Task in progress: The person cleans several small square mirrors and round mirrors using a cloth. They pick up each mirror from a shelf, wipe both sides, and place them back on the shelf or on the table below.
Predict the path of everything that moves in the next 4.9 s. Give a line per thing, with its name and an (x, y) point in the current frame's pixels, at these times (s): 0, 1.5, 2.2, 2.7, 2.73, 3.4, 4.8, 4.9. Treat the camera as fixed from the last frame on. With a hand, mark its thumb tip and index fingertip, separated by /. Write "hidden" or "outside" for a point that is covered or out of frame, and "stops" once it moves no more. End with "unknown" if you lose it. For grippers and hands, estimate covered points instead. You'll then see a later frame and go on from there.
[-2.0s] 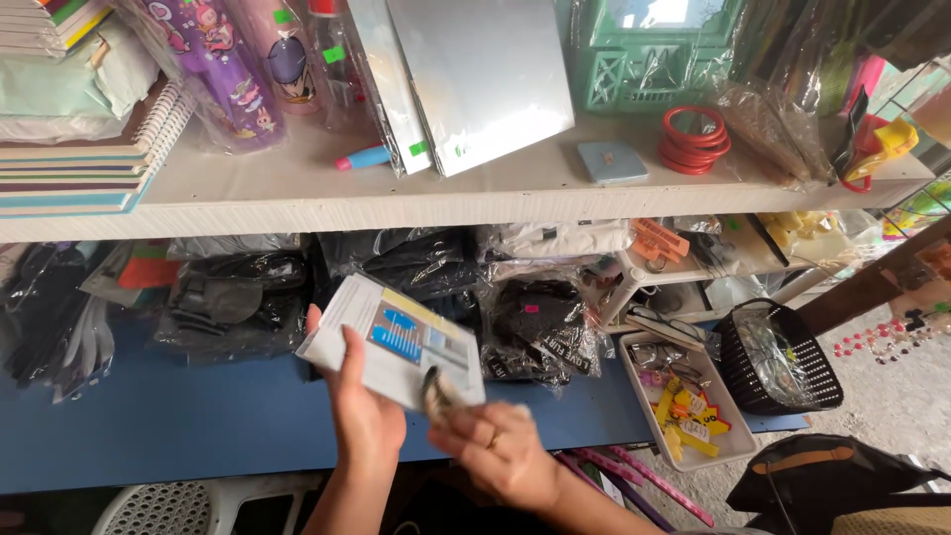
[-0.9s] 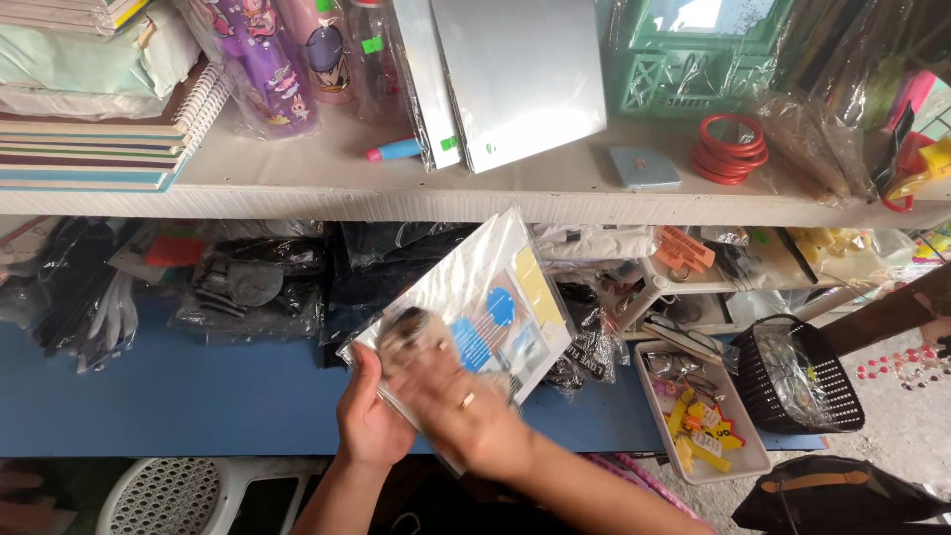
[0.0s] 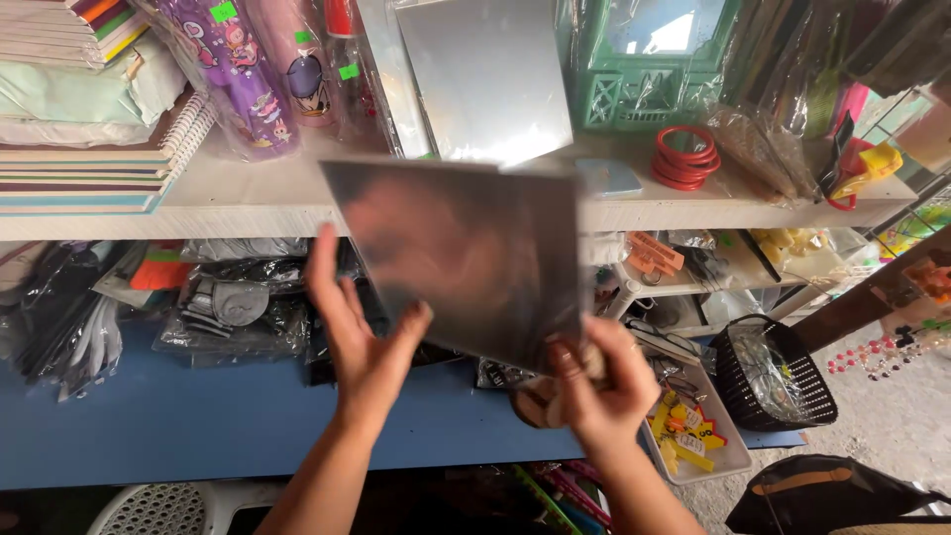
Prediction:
beige cleaning cloth: (553, 389) (537, 387) (543, 414) (550, 415) (550, 415) (548, 421) (460, 426) (461, 426)
plastic-wrapped square mirror: (461, 260) (431, 91) (470, 84) (476, 79) (478, 79) (488, 82) (139, 477) (142, 475)
stack of wrapped square mirrors: (475, 82) (475, 82) (475, 82) (461, 64) (463, 64) (483, 82) (143, 488) (140, 488)
left hand: (420, 315)/(352, 232) (385, 134)/(398, 146) (419, 96)/(411, 97) (427, 78)/(424, 102) (427, 77)/(425, 104) (454, 85)/(449, 101) (107, 521)/outside (119, 508)/(144, 521)
right hand: (563, 350)/(579, 330) (549, 384)/(540, 357) (556, 409)/(547, 387) (563, 413)/(553, 391) (564, 413)/(554, 391) (562, 419)/(553, 397) (471, 409)/(459, 394) (472, 409)/(460, 395)

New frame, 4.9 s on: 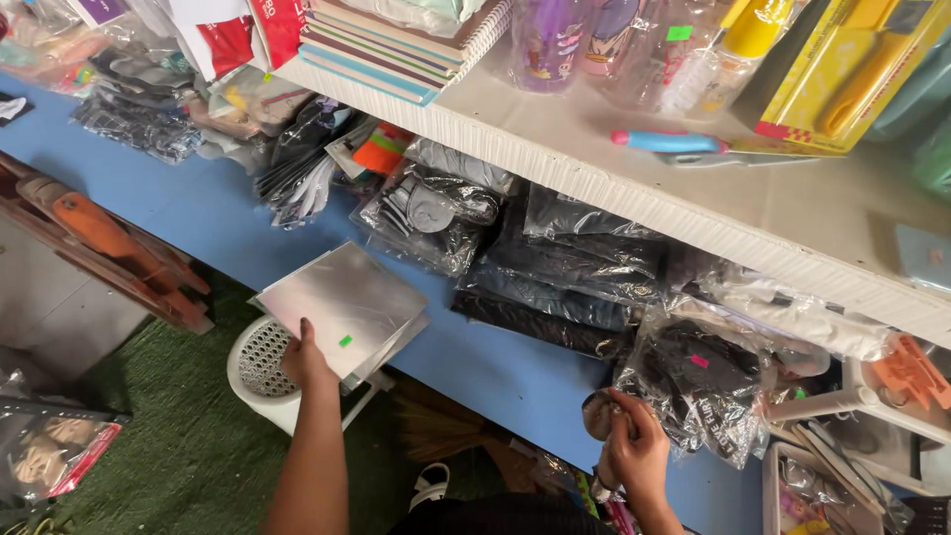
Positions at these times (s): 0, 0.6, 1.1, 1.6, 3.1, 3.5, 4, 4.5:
beige cleaning cloth: (600, 421) (606, 424) (608, 426) (679, 409) (894, 460) (798, 375) (837, 472) (680, 425)
plastic-wrapped square mirror: (345, 309) (373, 309) (384, 313) (464, 324) stops
stack of wrapped square mirrors: (348, 321) (362, 317) (360, 319) (418, 306) stops
small light-blue square mirror: (927, 256) (927, 256) (927, 256) (927, 256) (846, 402) (826, 415) (801, 431) (707, 386)
left hand: (304, 319)/(314, 338) (337, 314)/(348, 331) (368, 328)/(360, 349) (410, 315)/(369, 314) (811, 427)/(850, 323) (717, 338)/(785, 359) (794, 415)/(803, 388) (697, 379)/(681, 357)
right hand: (619, 412)/(613, 392) (624, 416)/(620, 395) (625, 419)/(621, 398) (708, 405)/(715, 379) (900, 487)/(942, 440) (746, 415)/(767, 364) (900, 457)/(877, 381) (705, 399)/(699, 394)

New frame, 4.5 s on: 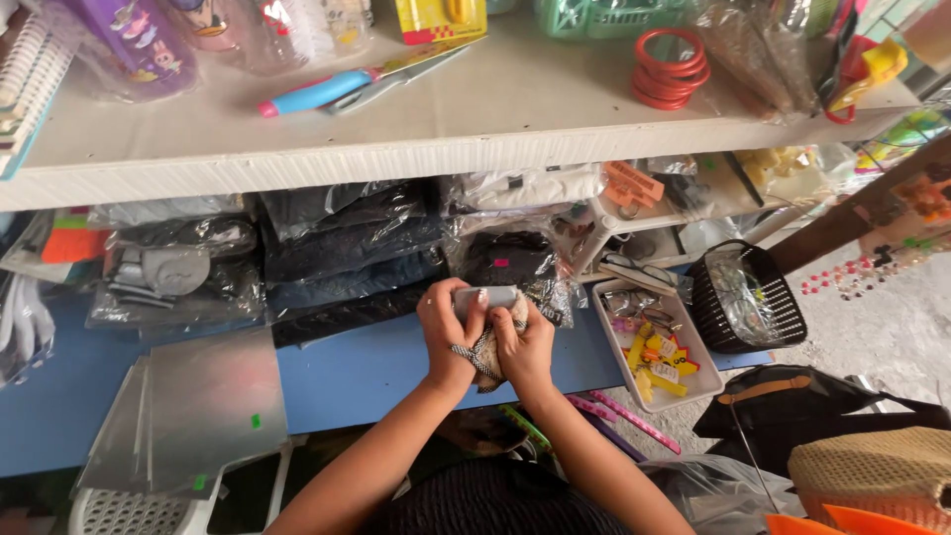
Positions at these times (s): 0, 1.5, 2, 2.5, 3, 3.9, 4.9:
beige cleaning cloth: (493, 339) (620, 317) (582, 301) (511, 286) (513, 273) (507, 268) (483, 304)
small light-blue square mirror: (484, 299) hidden (389, 356) stops
red round mirror: (670, 49) (680, 22) (575, 260) (499, 279) (479, 279) (475, 286) (453, 301)
left hand: (479, 296)/(459, 285) (676, 62)/outside (573, 316)/(577, 201) (470, 238)/(526, 218) (456, 248)/(502, 219) (443, 251)/(503, 232) (432, 265)/(473, 269)
right hand: (498, 305)/(496, 303) (667, 309)/(642, 284) (588, 285)/(598, 259) (513, 277)/(519, 248) (491, 268)/(505, 245) (485, 274)/(495, 253) (498, 277)/(469, 278)

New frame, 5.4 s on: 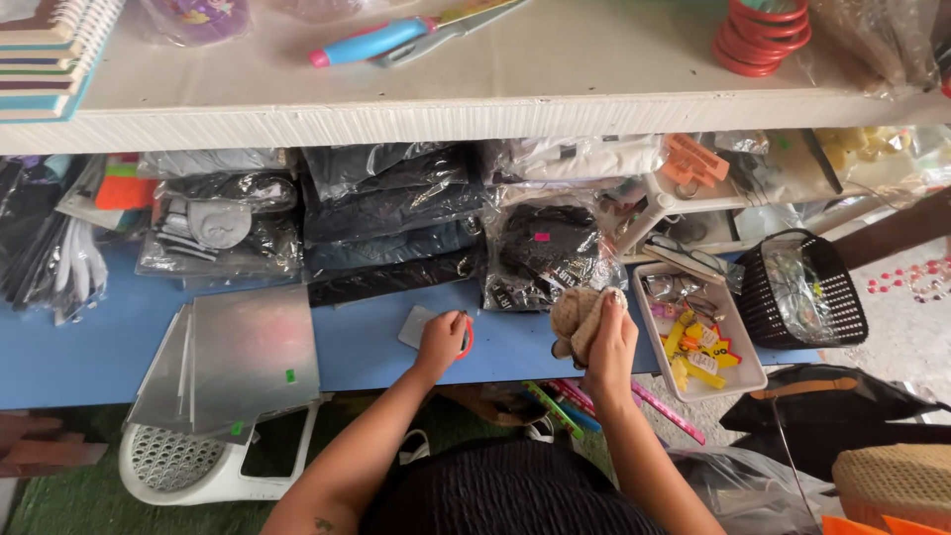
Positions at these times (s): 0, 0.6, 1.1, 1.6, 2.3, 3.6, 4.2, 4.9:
beige cleaning cloth: (581, 321) (609, 336) (639, 340) (683, 283) (563, 246) (534, 270) (531, 284) (583, 281)
red round mirror: (767, 7) (767, 7) outside (686, 124) (527, 238) (511, 261) (512, 271) (471, 312)
left hand: (461, 313)/(466, 319) (696, 147)/(709, 82) (758, 16)/outside (682, 174)/(710, 51) (505, 222)/(547, 200) (478, 220)/(506, 189) (517, 268)/(534, 231) (479, 337)/(472, 290)
right hand: (612, 295)/(581, 299) (655, 319)/(624, 310) (682, 327)/(648, 317) (730, 286)/(701, 255) (537, 262)/(552, 234) (550, 246)/(538, 218) (546, 248)/(523, 256) (627, 253)/(598, 245)

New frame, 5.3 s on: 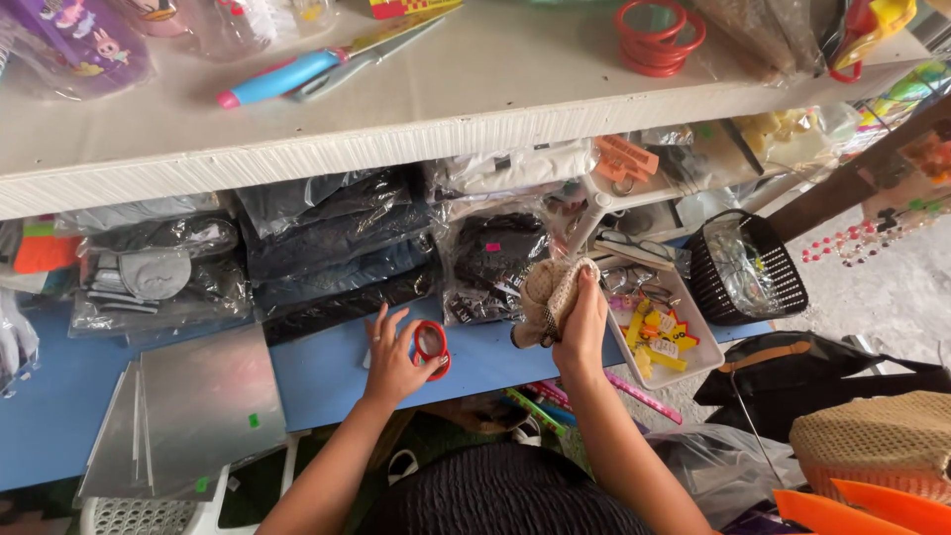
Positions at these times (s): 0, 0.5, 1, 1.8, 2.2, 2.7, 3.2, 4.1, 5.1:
beige cleaning cloth: (548, 300) (554, 301) (569, 294) (569, 266) (543, 262) (489, 266) (509, 248) (499, 279) (499, 271)
red round mirror: (428, 340) (440, 360) stops
red round mirror: (651, 18) (651, 18) (633, 12) (531, 256) (478, 263) (484, 248) (478, 275) (475, 283) (471, 274)
left hand: (443, 362)/(422, 323) (429, 310)/(417, 289) (648, 29)/outside (538, 312)/(548, 210) (458, 248)/(486, 212) (455, 240)/(498, 204) (457, 253)/(494, 223) (461, 259)/(468, 233) (440, 246)/(494, 244)
right hand: (590, 272)/(568, 264) (604, 281)/(581, 263) (576, 291)/(582, 273) (566, 286)/(582, 249) (538, 289)/(560, 257) (487, 293)/(489, 276) (487, 276)/(487, 260) (492, 280)/(492, 250) (496, 280)/(499, 269)

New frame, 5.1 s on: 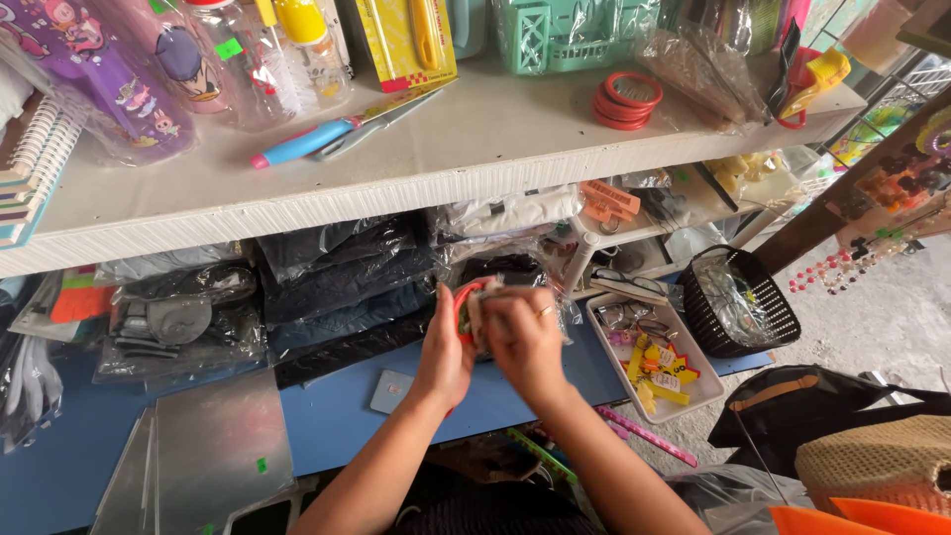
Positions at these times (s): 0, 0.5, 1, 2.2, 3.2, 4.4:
beige cleaning cloth: (493, 309) (503, 359) (522, 335) (562, 396) (510, 425) hidden
red round mirror: (468, 314) (480, 362) (464, 357) (451, 392) stops
left hand: (439, 288)/(489, 285) (505, 368)/(492, 291) (493, 387)/(465, 310) (459, 413)/(464, 369) (432, 409)/(460, 387) (435, 412)/(449, 378)
right hand: (491, 318)/(494, 307) (496, 359)/(487, 333) (517, 340)/(513, 329) (569, 381)/(577, 372) (515, 413)/(521, 404) (540, 369)/(548, 361)

